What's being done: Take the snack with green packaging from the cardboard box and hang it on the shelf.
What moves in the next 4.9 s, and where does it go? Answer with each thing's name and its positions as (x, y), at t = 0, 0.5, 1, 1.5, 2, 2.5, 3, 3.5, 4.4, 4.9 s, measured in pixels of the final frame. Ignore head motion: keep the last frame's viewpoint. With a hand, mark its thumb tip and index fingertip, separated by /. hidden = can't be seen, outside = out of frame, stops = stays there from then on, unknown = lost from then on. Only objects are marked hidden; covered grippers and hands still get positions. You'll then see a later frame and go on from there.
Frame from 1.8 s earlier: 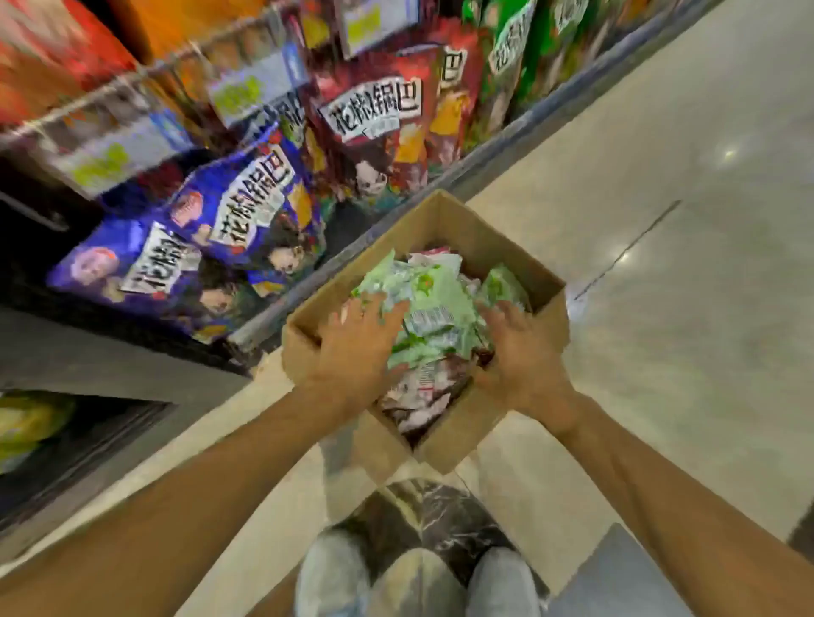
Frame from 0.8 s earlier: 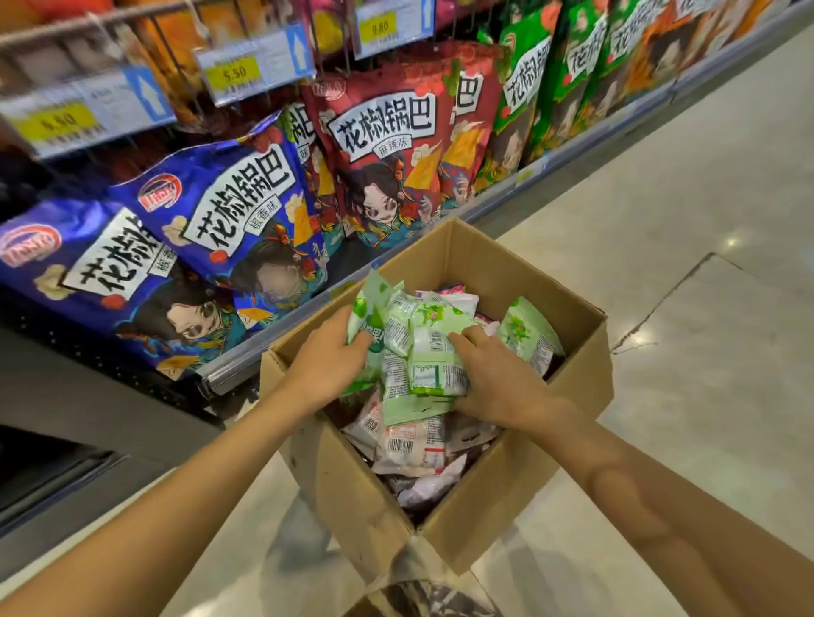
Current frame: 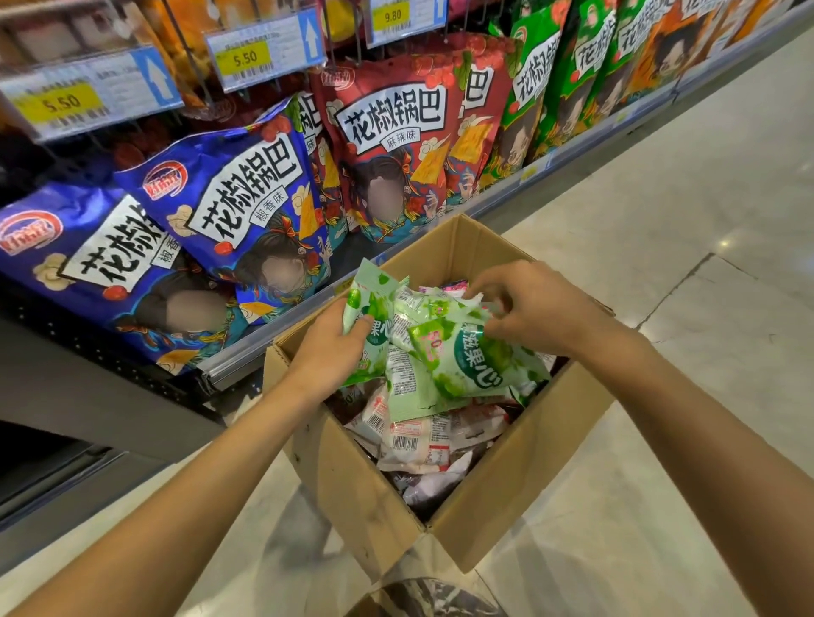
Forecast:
green candy packet: (370, 318) (374, 317) (373, 317) (374, 316) (375, 320) (374, 317) (350, 307) hidden hidden hidden
green candy packet: (471, 356) (478, 414) (468, 412) (455, 367) (462, 397) (462, 394) (445, 324) hidden hidden hidden
left hand: (369, 312)/(381, 300) (369, 312)/(378, 299) (369, 313)/(378, 298) (370, 313)/(380, 297) (373, 314)/(383, 299) (369, 311)/(376, 293) (344, 295)/(358, 280) unknown
right hand: (482, 321)/(462, 292) (458, 394)/(484, 328) (480, 370)/(484, 368) (425, 325)/(430, 322) (438, 354)/(498, 335) (453, 379)/(483, 366) (473, 303)/(473, 295) unknown

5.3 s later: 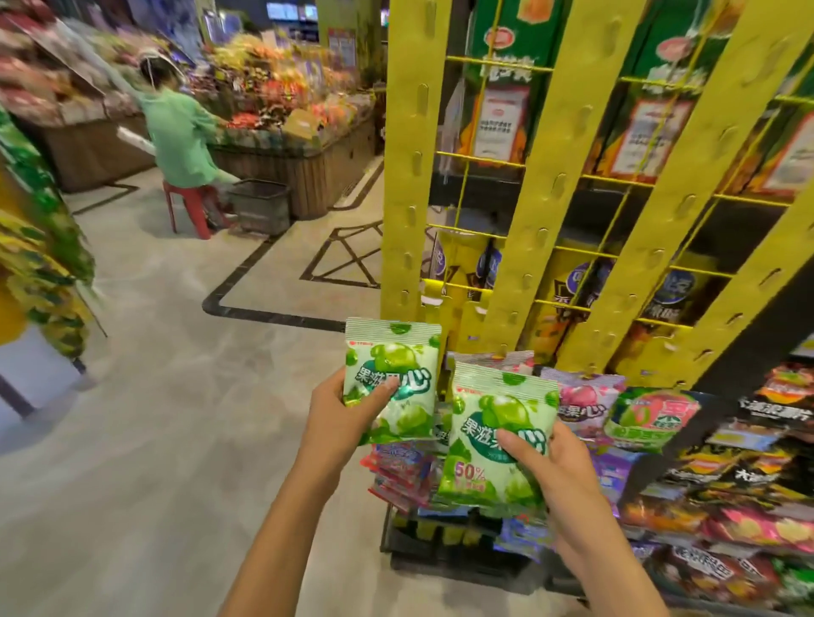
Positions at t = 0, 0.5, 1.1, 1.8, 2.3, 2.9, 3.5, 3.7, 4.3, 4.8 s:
green candy packet: (392, 380) (399, 325) (391, 332) (397, 325) (388, 330) (391, 325) (366, 291) stops
green candy packet: (499, 436) (491, 394) (464, 394) (458, 400) (455, 409) (428, 381) (406, 298) (399, 292) (396, 297) (393, 313)
left hand: (395, 381)/(393, 372) (403, 327)/(401, 323) (393, 332)/(393, 330) (401, 333)/(385, 286) (391, 335)/(374, 291) (394, 353)/(391, 302) (392, 170)/(394, 112) (394, 157)/(396, 99) (397, 163)/(406, 107) (396, 161)/(404, 107)
right hand: (494, 431)/(502, 402) (489, 397)/(499, 370) (463, 398)/(472, 371) (460, 404)/(468, 375) (458, 414)/(468, 385) (433, 395)/(449, 360) (412, 310)/(471, 236) (400, 304)/(438, 240) (404, 303)/(437, 249) (394, 319)/(429, 262)

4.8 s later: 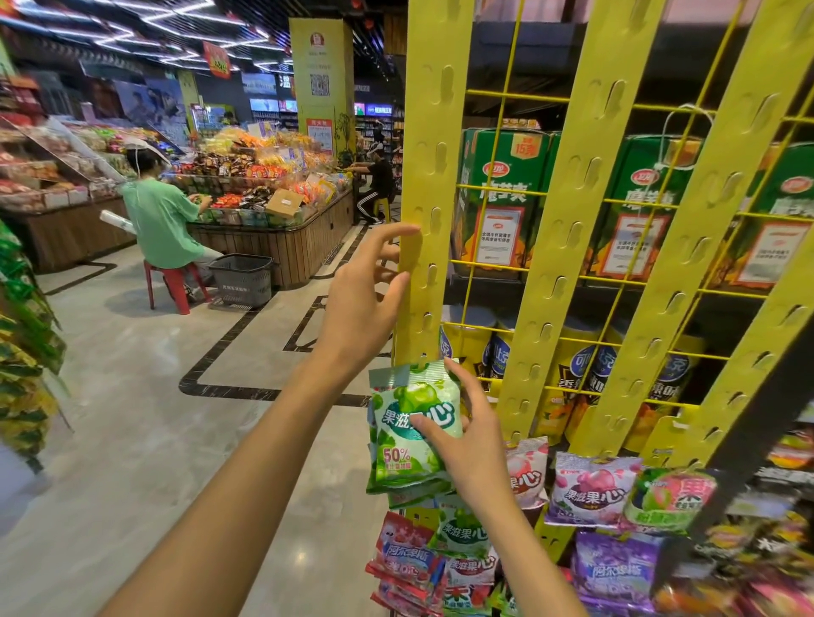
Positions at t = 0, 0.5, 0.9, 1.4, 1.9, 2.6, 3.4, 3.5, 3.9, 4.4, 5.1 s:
left hand: (408, 272)/(415, 227) (416, 292)/(421, 241) (465, 375)/(466, 324) (765, 544)/(754, 459) outside outside outside outside outside outside outside
right hand: (409, 419)/(440, 358) (409, 421)/(437, 356) (482, 428)/(500, 355) outside outside outside outside outside outside outside outside

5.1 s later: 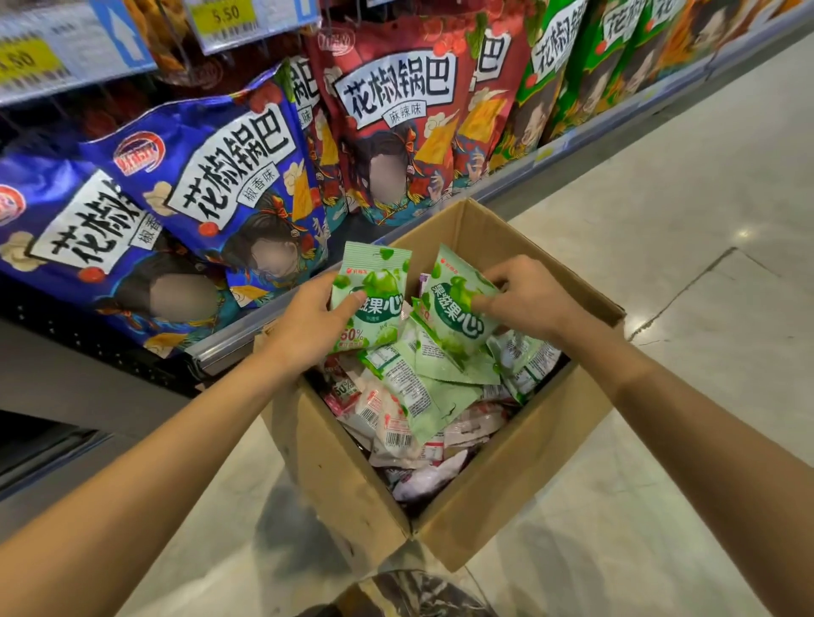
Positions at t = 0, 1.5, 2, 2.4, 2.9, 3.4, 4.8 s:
green candy packet: (455, 303) (512, 283) hidden hidden hidden hidden hidden
left hand: (362, 288)/(375, 272) (363, 330)/(356, 292) unknown
right hand: (473, 307)/(471, 312) (522, 289)/(505, 277) unknown

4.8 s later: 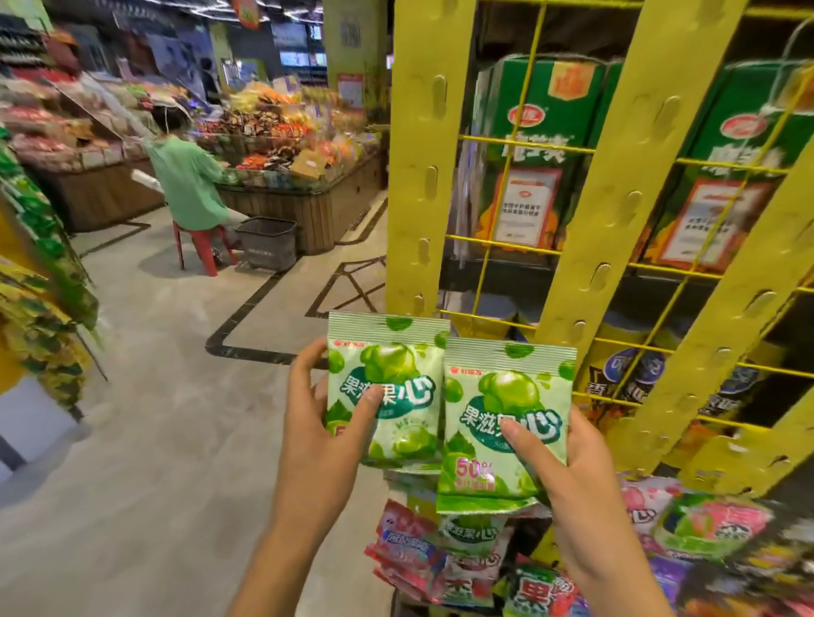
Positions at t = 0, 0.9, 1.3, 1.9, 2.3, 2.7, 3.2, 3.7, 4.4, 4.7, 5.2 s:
green candy packet: (387, 391) (401, 353) (394, 369) (381, 363) (395, 399) stops
green candy packet: (505, 425) (491, 422) (484, 434) (440, 420) (424, 385) (404, 309) (395, 302) (399, 307) (393, 317) (438, 364) (438, 364)
left hand: (377, 389)/(347, 340) (392, 347)/(374, 281) (385, 364)/(367, 302) (391, 379)/(364, 303) (359, 284)/(361, 233) (388, 172)/(396, 108) (386, 174)/(397, 106) (385, 180)/(394, 107) (402, 203)/(391, 112) (477, 303)/(502, 216) outside
right hand: (503, 424)/(508, 387) (494, 425)/(508, 387) (488, 435)/(503, 393) (462, 411)/(539, 335) (453, 384)/(491, 312) (431, 305)/(467, 225) (425, 298)/(461, 227) (423, 312)/(459, 240) (404, 344)/(444, 249) (493, 364)/(524, 272) outside

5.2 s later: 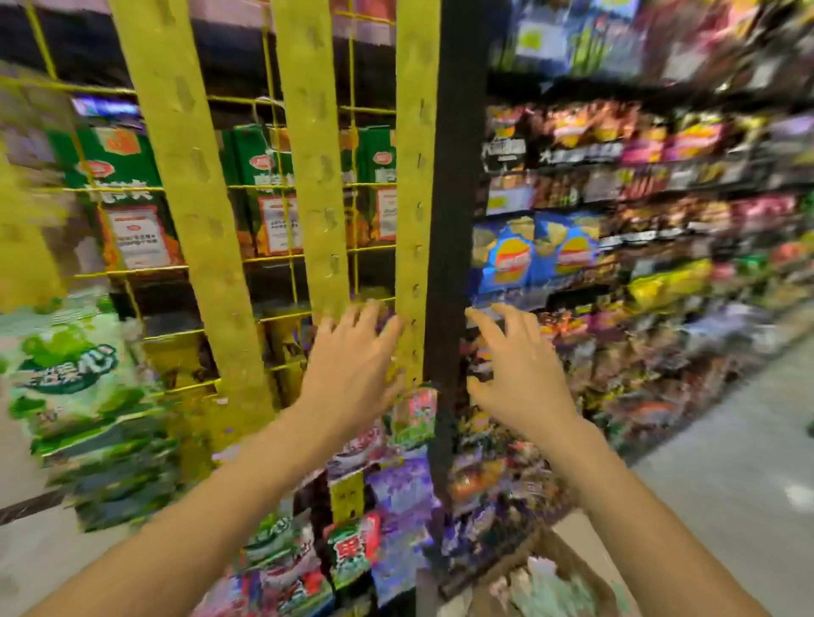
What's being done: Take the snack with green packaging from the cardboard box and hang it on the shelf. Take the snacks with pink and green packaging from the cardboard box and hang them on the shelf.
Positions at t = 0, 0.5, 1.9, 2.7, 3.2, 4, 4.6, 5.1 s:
green candy packet: hidden (585, 598) (585, 598) (585, 598) (585, 598) (565, 590) (568, 592) (575, 588)
left hand: (401, 374)/(395, 325) (569, 452)/(560, 409) (524, 582)/(525, 567) (520, 578)/(521, 583) (522, 561)/(522, 562) (530, 582)/(535, 582) (540, 600)/(521, 575) (535, 588)/(531, 585)
right hand: (466, 375)/(472, 308) (629, 470)/(636, 409) (567, 594)/(574, 584) (545, 594)/(558, 584) outside/(544, 584) (570, 588)/(570, 580) (567, 593)/(567, 587) (568, 589)/(573, 582)

